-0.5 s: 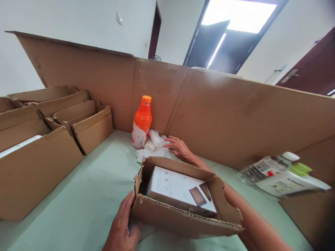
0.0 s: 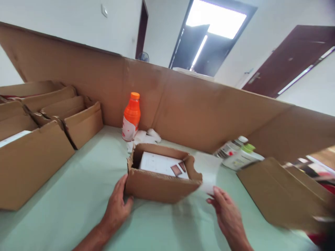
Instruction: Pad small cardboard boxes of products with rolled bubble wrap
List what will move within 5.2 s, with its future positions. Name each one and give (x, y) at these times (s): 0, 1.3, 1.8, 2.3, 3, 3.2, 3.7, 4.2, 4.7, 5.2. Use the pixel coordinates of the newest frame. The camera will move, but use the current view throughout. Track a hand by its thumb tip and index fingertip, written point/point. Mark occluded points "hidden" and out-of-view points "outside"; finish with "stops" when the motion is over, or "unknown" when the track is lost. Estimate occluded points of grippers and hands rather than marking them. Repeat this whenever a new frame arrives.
cardboard box with white product: (162, 176) (159, 182) (159, 182) (159, 182) (159, 182) (159, 182) (159, 182) (159, 182) (159, 182) (160, 177)
bubble wrap sheet: (206, 172) outside outside outside outside outside outside outside outside (151, 153)
left hand: (128, 194)/(127, 174) outside unknown
right hand: (212, 185)/(209, 185) (179, 241)/(176, 240) (165, 227)/(165, 214) outside outside outside outside outside outside (159, 152)/(160, 151)

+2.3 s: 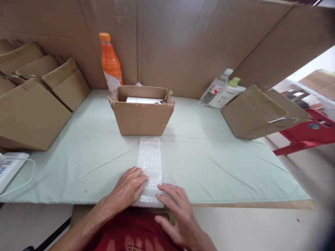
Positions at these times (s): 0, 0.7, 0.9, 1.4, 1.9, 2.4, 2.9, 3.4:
bubble wrap sheet: (149, 171) (148, 167) (147, 165) (147, 161) (138, 177) (143, 168) (129, 85) hidden
left hand: (139, 181)/(148, 182) (136, 179)/(142, 168) (138, 185)/(143, 171) (136, 168)/(137, 158) (136, 176)/(135, 165) (135, 168)/(136, 164) (129, 132)/(120, 117) (129, 134)/(119, 115)
right hand: (161, 207)/(157, 195) (158, 193)/(152, 185) (154, 184)/(147, 179) (155, 176)/(148, 169) (152, 177)/(154, 163) (155, 169)/(155, 162) (134, 80)/(137, 83) (119, 99)/(123, 101)

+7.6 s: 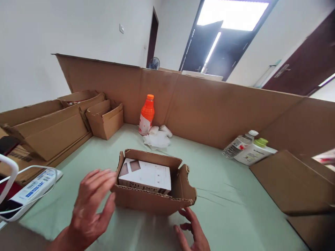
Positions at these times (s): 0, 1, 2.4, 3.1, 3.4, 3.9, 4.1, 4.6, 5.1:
cardboard box with white product: (153, 185) (159, 156) (154, 157) stops
bubble wrap sheet: (157, 142) (157, 142) (190, 175) (185, 207) (182, 208) (180, 217) (179, 218) (177, 220) (172, 231)
left hand: (112, 193)/(117, 178) (135, 174)/(130, 166) (127, 191)/(115, 175) (143, 222)/(147, 207) (156, 227)/(164, 213) (163, 234)/(166, 212) (162, 232)/(165, 209) (161, 239)/(169, 219) (161, 249)/(169, 229)
right hand: (179, 223)/(181, 206) (174, 139)/(173, 136) (197, 183)/(197, 177) outside/(189, 226) (195, 236)/(195, 228) (204, 248)/(205, 236) outside/(195, 248) outside/(192, 247) outside/(178, 248)

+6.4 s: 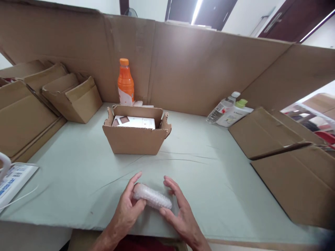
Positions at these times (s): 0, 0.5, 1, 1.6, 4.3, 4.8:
cardboard box with snack packets: (74, 98) (74, 98) (74, 98) (74, 98) (74, 98) (83, 97)
bubble wrap sheet: (152, 197) (174, 119) (158, 123) (159, 123) hidden hidden
left hand: (146, 196)/(140, 173) (131, 158)/(131, 152) (132, 161)/(134, 154) (117, 156)/(108, 143) (129, 146)/(133, 137) (81, 99)/(82, 87)
right hand: (159, 207)/(161, 184) (182, 123)/(181, 116) (159, 121)/(157, 122) (170, 142)/(169, 135) unknown

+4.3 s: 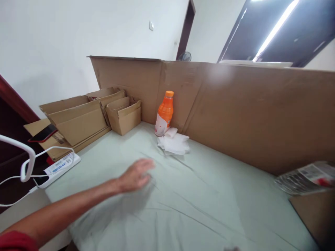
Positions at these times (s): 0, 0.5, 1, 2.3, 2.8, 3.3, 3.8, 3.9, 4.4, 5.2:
cardboard box with snack packets: (125, 115) (126, 116) (142, 194) (155, 177) (149, 164) (141, 161) (138, 159) (140, 159) (145, 163) (144, 161)
short bubble wrap sheet: hidden hidden hidden (182, 127) (207, 214) stops
bubble wrap sheet: hidden hidden hidden hidden (177, 140) (177, 140) (177, 140) (177, 140) (181, 132) (238, 205)
left hand: (147, 176)/(155, 168) (124, 118)/(128, 109) (92, 182)/(86, 158) (132, 181)/(129, 176) (132, 177)/(129, 167) (128, 175)/(123, 164) (131, 174)/(123, 162) (131, 174)/(124, 161) (130, 172)/(125, 164) (141, 223)/(136, 182)

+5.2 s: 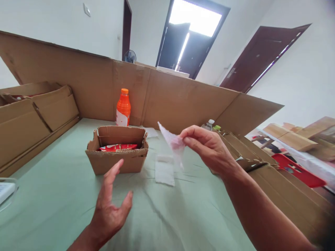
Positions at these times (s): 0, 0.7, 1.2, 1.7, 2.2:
short bubble wrap sheet: (165, 171) (165, 171) (167, 168) (186, 150) (156, 187)
bubble wrap sheet: (173, 143) (150, 198) (156, 204) (157, 195) (152, 222)
left hand: (128, 189)/(118, 164) (138, 215)/(131, 195) (144, 216)/(137, 189) (143, 198)/(144, 183) (141, 204)/(145, 186)
right hand: (183, 138)/(180, 141) (167, 159)/(164, 157) (169, 153)/(168, 152) (191, 148)/(189, 149) (174, 181)/(169, 182)

